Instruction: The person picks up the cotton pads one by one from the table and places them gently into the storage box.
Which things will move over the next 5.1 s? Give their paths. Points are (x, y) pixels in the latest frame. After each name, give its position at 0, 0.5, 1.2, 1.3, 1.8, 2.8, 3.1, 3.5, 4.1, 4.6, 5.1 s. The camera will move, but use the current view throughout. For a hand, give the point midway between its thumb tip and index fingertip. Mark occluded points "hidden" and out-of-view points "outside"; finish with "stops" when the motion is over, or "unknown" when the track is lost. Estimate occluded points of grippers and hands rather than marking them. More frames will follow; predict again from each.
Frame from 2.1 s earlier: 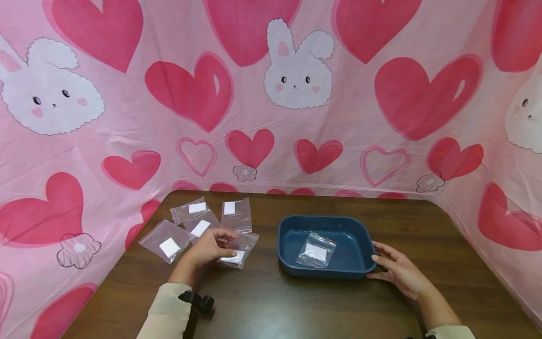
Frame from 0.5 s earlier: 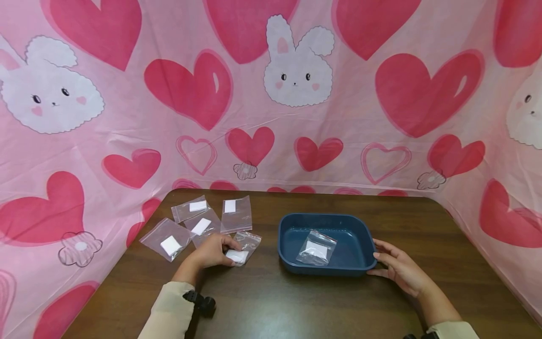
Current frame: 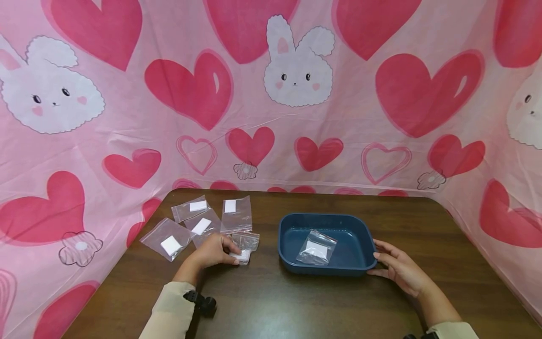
cotton pad in small clear zip bag: (243, 248) (246, 246) (252, 239) (255, 237) (261, 231) (283, 223) (289, 222) (298, 220) (310, 217) (324, 221) (335, 220)
left hand: (239, 261) (239, 260) (246, 254) (248, 252) (254, 245) (275, 236) (281, 236) (289, 233) (302, 229) (316, 230) (326, 229)

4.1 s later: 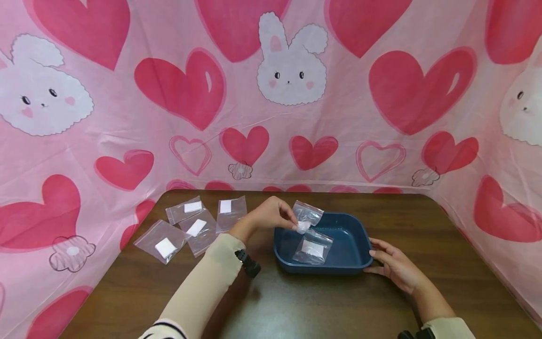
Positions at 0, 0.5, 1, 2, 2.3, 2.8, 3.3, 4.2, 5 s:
cotton pad in small clear zip bag: (306, 217) (319, 220) (330, 219) (330, 240) stops
left hand: (298, 228) (312, 230) (322, 228) (324, 238) (323, 233) (314, 228) (303, 227) (275, 226) (247, 228)

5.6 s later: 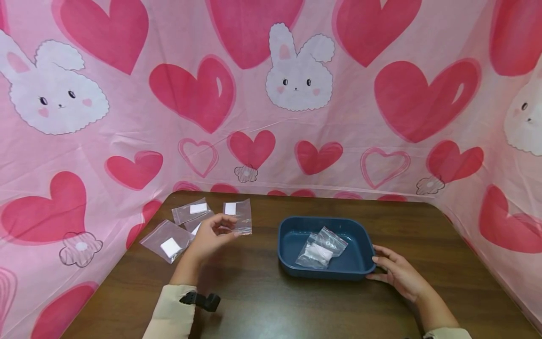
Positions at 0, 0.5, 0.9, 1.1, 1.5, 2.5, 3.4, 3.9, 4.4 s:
left hand: (236, 230) (222, 232) (208, 232) (200, 234) (189, 237) (173, 240) (174, 248) stops

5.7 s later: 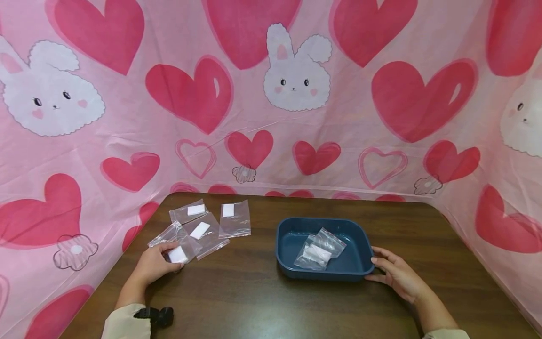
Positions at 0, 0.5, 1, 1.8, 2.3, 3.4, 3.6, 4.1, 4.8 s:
cotton pad in larger clear zip bag: (175, 244) (176, 245) (178, 245) (186, 239) (193, 236) (212, 235) (215, 235) (225, 235) (237, 234)
left hand: (177, 258) (178, 258) (179, 255) (186, 249) (191, 247) (212, 246) (215, 245) (225, 246) (237, 245)

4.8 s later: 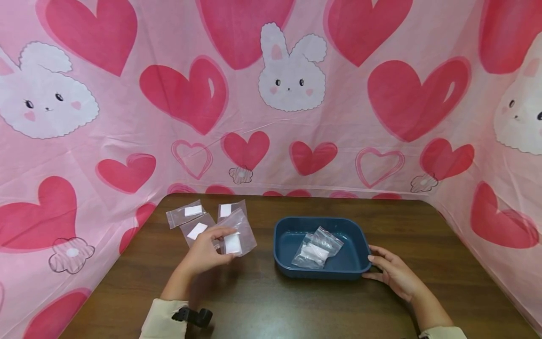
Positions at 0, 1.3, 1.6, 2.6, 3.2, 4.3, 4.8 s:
cotton pad in larger clear zip bag: (234, 234) (250, 234) (255, 234) (270, 235) (281, 233) (307, 224) (322, 228)
left hand: (234, 246) (252, 244) (256, 245) (271, 246) (282, 244) (306, 233) (321, 235)

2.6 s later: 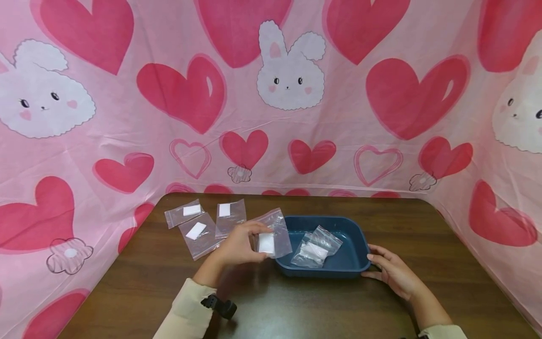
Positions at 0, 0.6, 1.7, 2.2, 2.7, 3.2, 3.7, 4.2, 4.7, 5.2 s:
cotton pad in larger clear zip bag: (269, 234) (280, 233) (306, 223) (321, 227) (334, 229) (341, 238) (338, 243) stops
left hand: (271, 246) (281, 244) (305, 232) (321, 234) (332, 234) (339, 246) (338, 247) (336, 247) (332, 253) (327, 251)

